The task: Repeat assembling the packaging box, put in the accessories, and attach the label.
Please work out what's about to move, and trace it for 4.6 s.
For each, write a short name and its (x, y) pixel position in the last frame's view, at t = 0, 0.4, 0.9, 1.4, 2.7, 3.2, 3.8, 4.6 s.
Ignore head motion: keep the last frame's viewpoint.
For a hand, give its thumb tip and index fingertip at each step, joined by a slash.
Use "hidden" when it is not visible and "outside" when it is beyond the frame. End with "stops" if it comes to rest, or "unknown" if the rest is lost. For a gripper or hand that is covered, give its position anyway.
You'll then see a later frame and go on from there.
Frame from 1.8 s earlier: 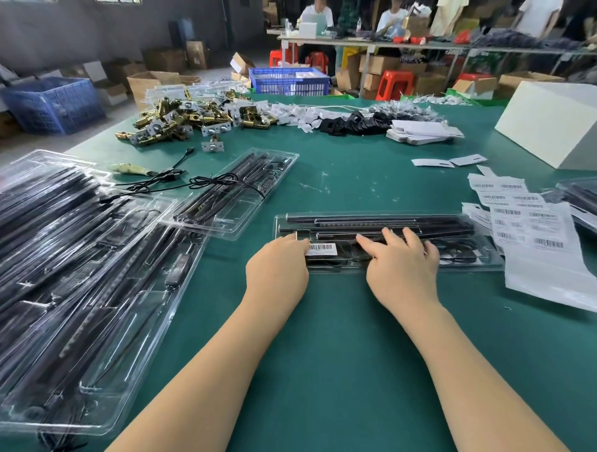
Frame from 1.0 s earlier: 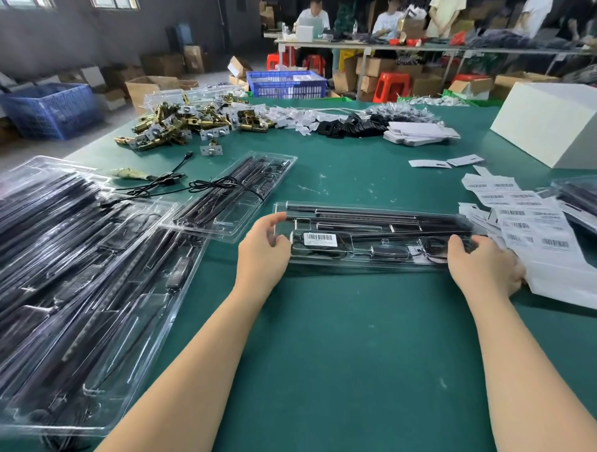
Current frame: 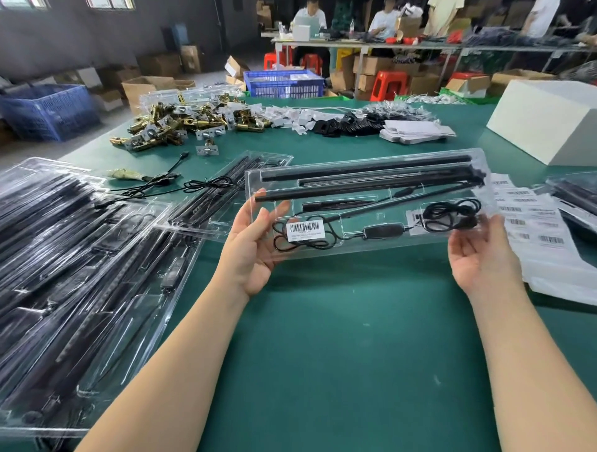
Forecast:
clear blister pack with barcode label: (371, 202) (376, 206) (387, 202) (372, 206) (381, 220) (388, 221) (378, 213) (307, 204)
left hand: (268, 211)/(269, 194) (272, 215)/(274, 200) (269, 208)/(283, 211) (275, 205)/(300, 213) (320, 258)/(316, 216) (327, 260)/(321, 216) (312, 229)/(313, 216) (272, 208)/(269, 214)
right hand: (496, 213)/(476, 215) (500, 212)/(484, 214) (418, 207)/(425, 205) (416, 223)/(398, 200) (397, 229)/(399, 230) (406, 230)/(410, 231) (401, 218)/(402, 219) (410, 229)/(403, 221)

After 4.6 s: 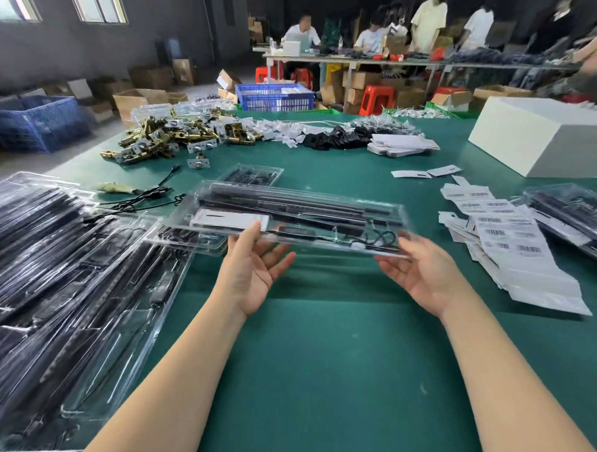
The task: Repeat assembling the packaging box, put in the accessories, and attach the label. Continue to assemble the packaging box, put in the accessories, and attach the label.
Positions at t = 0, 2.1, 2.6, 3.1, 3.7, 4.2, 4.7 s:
clear blister pack with barcode label: (294, 219) hidden (588, 204) stops
clear blister pack with black rods: (221, 205) (221, 205) (221, 205) (234, 183) (316, 248) (305, 250) (305, 251)
coiled black USB cable: (200, 197) (200, 197) (200, 197) (223, 168) (304, 232) (295, 219) (367, 217)

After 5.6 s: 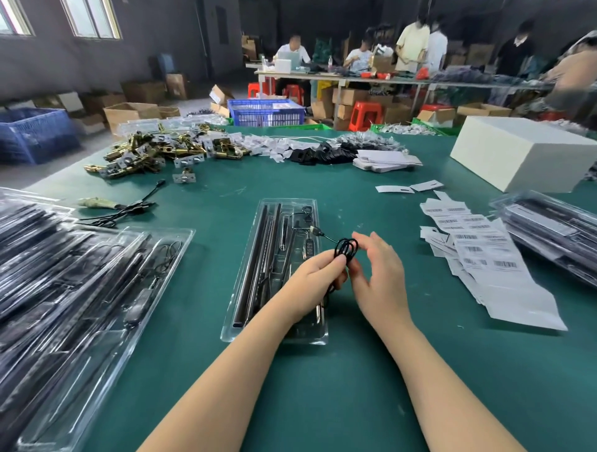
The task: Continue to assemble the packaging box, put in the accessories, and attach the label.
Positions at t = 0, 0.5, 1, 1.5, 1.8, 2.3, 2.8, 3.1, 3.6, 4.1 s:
coiled black USB cable: (342, 258) (333, 265) (327, 257) (325, 257) (323, 253) (323, 254) (313, 255) (325, 254) (335, 255) (350, 257)
left hand: (345, 256)/(351, 270) (341, 253)/(338, 283) (324, 244)/(336, 249) (321, 241)/(337, 246) (338, 248)/(334, 248) (337, 252)/(338, 251) (327, 244)/(327, 247) (338, 251)/(341, 252) (352, 263)/(349, 262) (353, 269)/(356, 258)
right hand: (352, 261)/(351, 243) (347, 265)/(342, 252) (383, 244)/(387, 246) (341, 268)/(332, 246) (338, 276)/(324, 250) (337, 282)/(326, 264) (352, 282)/(355, 266) (355, 261)/(362, 239) (352, 259)/(349, 248) (340, 259)/(346, 249)

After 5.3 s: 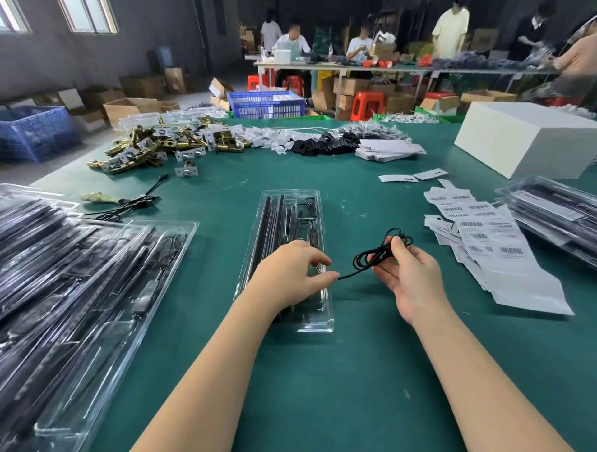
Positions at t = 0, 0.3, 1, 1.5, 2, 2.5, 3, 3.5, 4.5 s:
coiled black USB cable: (380, 253) (366, 260) (370, 261) (361, 262) (332, 264) (322, 264) (315, 265) (315, 270) (316, 275)
left hand: (338, 273)/(333, 261) (320, 325)/(310, 283) (329, 313)/(334, 272) (332, 300)/(329, 283) (329, 293)/(330, 281) (326, 288)/(327, 273) (324, 289)/(326, 276) (336, 303)/(319, 271) (319, 294)/(309, 269)
right hand: (393, 237)/(386, 241) (374, 244)/(366, 248) (380, 245)/(372, 250) (371, 248)/(363, 254) (333, 254)/(339, 271) (322, 254)/(327, 254) (315, 264)/(319, 259) (319, 267)/(322, 262) (313, 272)/(316, 258)

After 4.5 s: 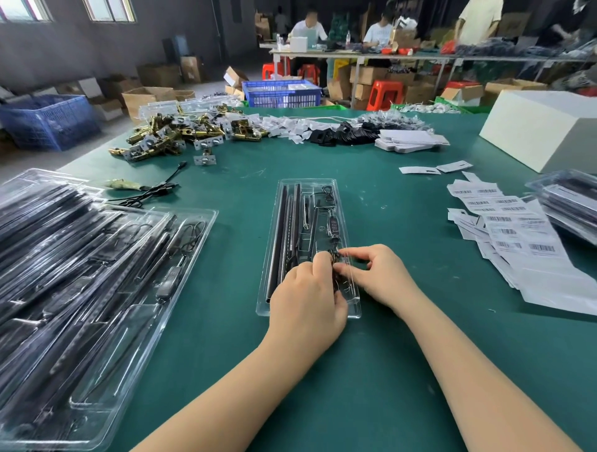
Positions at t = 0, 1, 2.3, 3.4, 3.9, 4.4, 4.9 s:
clear blister pack with black rods: (309, 245) (307, 245) (313, 246) (317, 235) stops
small white printed card: hidden hidden hidden hidden hidden (481, 221) (378, 237)
stack of barcode label sheets: (522, 240) (522, 240) (522, 240) (527, 231) (535, 230) (540, 232) (539, 237)
left hand: (341, 285)/(330, 260) (338, 282)/(326, 274) (354, 323)/(341, 263) (354, 296)/(358, 279) (355, 297)/(358, 280) (354, 297)/(358, 280) (360, 299)/(356, 280)
right hand: (333, 263)/(336, 249) (331, 258)/(327, 242) (361, 261)/(358, 241) (505, 243)/(487, 222) (490, 245)/(468, 232) (496, 232)/(484, 233) (389, 236)/(386, 223)

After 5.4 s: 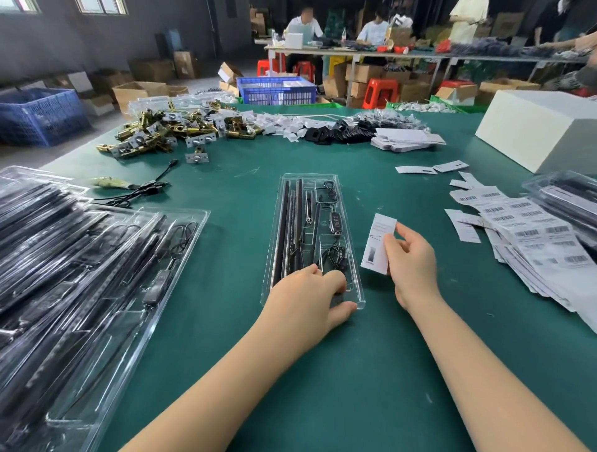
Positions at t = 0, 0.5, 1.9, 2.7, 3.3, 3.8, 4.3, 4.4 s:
small white printed card: (379, 243) (376, 245) (357, 265) (336, 259) (334, 256) (335, 258) (332, 255) (331, 255)
left hand: (359, 297)/(343, 284) (373, 294)/(340, 292) (353, 289)/(334, 296) (354, 290)/(334, 293) (356, 292)/(334, 293) stops
right hand: (387, 237)/(386, 223) (384, 237)/(384, 222) (352, 257)/(353, 252) (342, 251)/(336, 247) (345, 252)/(347, 233) (347, 256)/(348, 240) (344, 248)/(348, 233) (346, 249)/(349, 233)

